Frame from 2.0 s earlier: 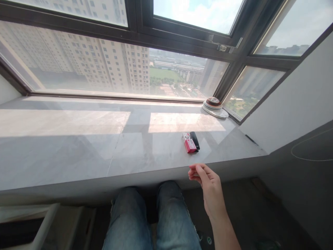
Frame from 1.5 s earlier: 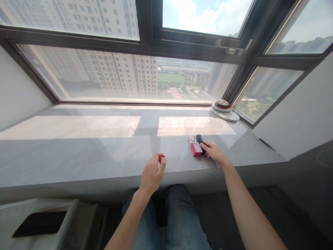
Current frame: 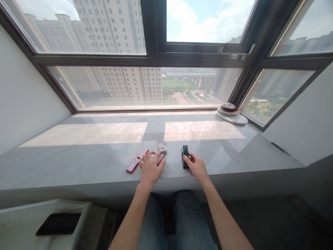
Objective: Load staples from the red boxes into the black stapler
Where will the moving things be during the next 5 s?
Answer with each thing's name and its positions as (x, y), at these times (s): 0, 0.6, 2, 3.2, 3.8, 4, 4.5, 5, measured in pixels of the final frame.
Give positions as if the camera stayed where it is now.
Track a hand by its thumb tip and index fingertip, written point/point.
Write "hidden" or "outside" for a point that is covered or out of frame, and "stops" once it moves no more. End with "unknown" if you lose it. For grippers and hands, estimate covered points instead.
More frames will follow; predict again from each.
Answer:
black stapler: (185, 156) (168, 157) (178, 154) (178, 156) (168, 155) (163, 156) (164, 156) (181, 157)
red staple box: (160, 158) hidden (165, 167) (165, 167) (165, 167) (166, 169) (134, 168) hidden
left hand: (160, 159)/(158, 152) (170, 173)/(171, 164) (165, 172)/(165, 164) (164, 164)/(164, 165) (170, 164)/(166, 164) (173, 170)/(167, 167) (142, 168)/(137, 170) (153, 163)/(152, 151)
right hand: (186, 156)/(186, 155) (168, 157)/(165, 151) (168, 158)/(168, 158) (179, 163)/(182, 167) (168, 153)/(172, 150) (162, 158)/(165, 153) (164, 158)/(166, 153) (178, 152)/(183, 154)

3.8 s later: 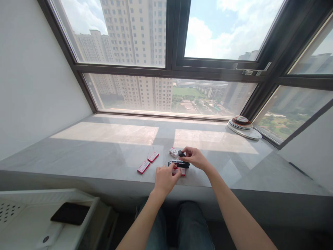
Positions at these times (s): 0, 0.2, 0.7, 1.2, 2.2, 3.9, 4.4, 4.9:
black stapler: (180, 161) (175, 161) (175, 162) (191, 164) (161, 162) (143, 158) stops
red staple box: (181, 172) (180, 173) (150, 168) hidden hidden (135, 164) stops
small white patterned box: (173, 153) (173, 153) (173, 153) (173, 153) (156, 155) (139, 153) stops
left hand: (181, 170)/(177, 169) (184, 176)/(177, 172) (154, 170)/(150, 171) (164, 167)/(164, 155) (156, 163)/(159, 157) (172, 166)/(171, 156) stops
right hand: (181, 158)/(183, 156) (174, 163)/(176, 159) (175, 163)/(177, 159) (188, 160)/(193, 161) (161, 164)/(161, 162) unknown

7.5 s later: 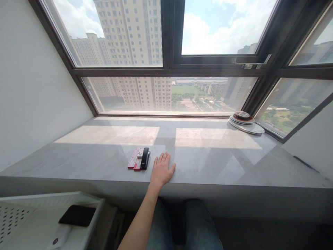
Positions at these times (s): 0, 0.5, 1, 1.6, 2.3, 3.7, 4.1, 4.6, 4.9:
black stapler: (145, 158) (145, 158) (145, 158) (145, 157) (171, 157) (183, 156) stops
red staple box: (137, 165) (137, 165) (137, 165) (137, 165) (137, 165) (180, 167) (174, 167) stops

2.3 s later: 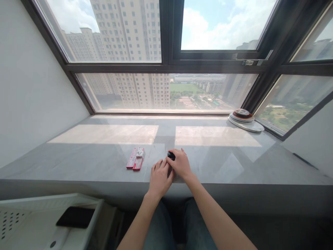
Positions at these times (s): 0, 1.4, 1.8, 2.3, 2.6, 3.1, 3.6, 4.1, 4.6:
black stapler: (171, 156) (183, 155) (183, 155) (183, 155) (183, 155) (183, 155) (183, 155) (182, 157) (182, 158)
red staple box: (137, 164) (181, 166) (175, 167) (174, 168) (173, 168) (182, 167) (179, 168) stops
left hand: (173, 170)/(174, 161) (175, 171)/(175, 161) (174, 172)/(174, 160) (172, 173)/(173, 161) (172, 173)/(172, 161) (173, 170)/(173, 162) (171, 162)/(167, 156) (171, 165)/(168, 161) (171, 165)/(168, 161)
right hand: (169, 157)/(168, 152) (188, 164)/(190, 169) (180, 166)/(178, 166) (180, 165)/(179, 167) (178, 166)/(177, 168) (190, 168)/(188, 163) (180, 169)/(179, 168) (176, 160)/(174, 158) (181, 161)/(182, 164)

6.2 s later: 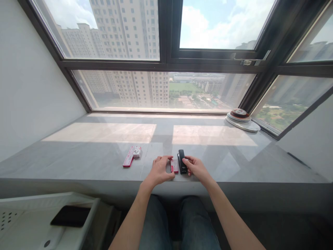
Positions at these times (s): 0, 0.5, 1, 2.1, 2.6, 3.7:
red staple box: (127, 162) (127, 161) (159, 167) (175, 166) hidden hidden
red staple box: (131, 152) (131, 152) (131, 152) (133, 166) (177, 164) (181, 164)
small white patterned box: (137, 151) (137, 151) (137, 151) (137, 151) (137, 151) (179, 153)
left hand: (171, 173)/(173, 158) (133, 161)/(125, 156) (161, 173)/(158, 161) (135, 171)/(132, 165) (180, 174)/(178, 157) (177, 152)/(176, 152)
right hand: (185, 160)/(183, 158) (189, 158)/(186, 157) (185, 161)/(184, 159) (184, 161)/(184, 161) (184, 161)/(183, 160) (186, 172)/(185, 165)

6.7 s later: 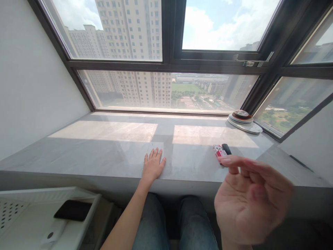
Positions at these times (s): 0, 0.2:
right hand: (207, 169)/(208, 156) (189, 159)/(192, 150)

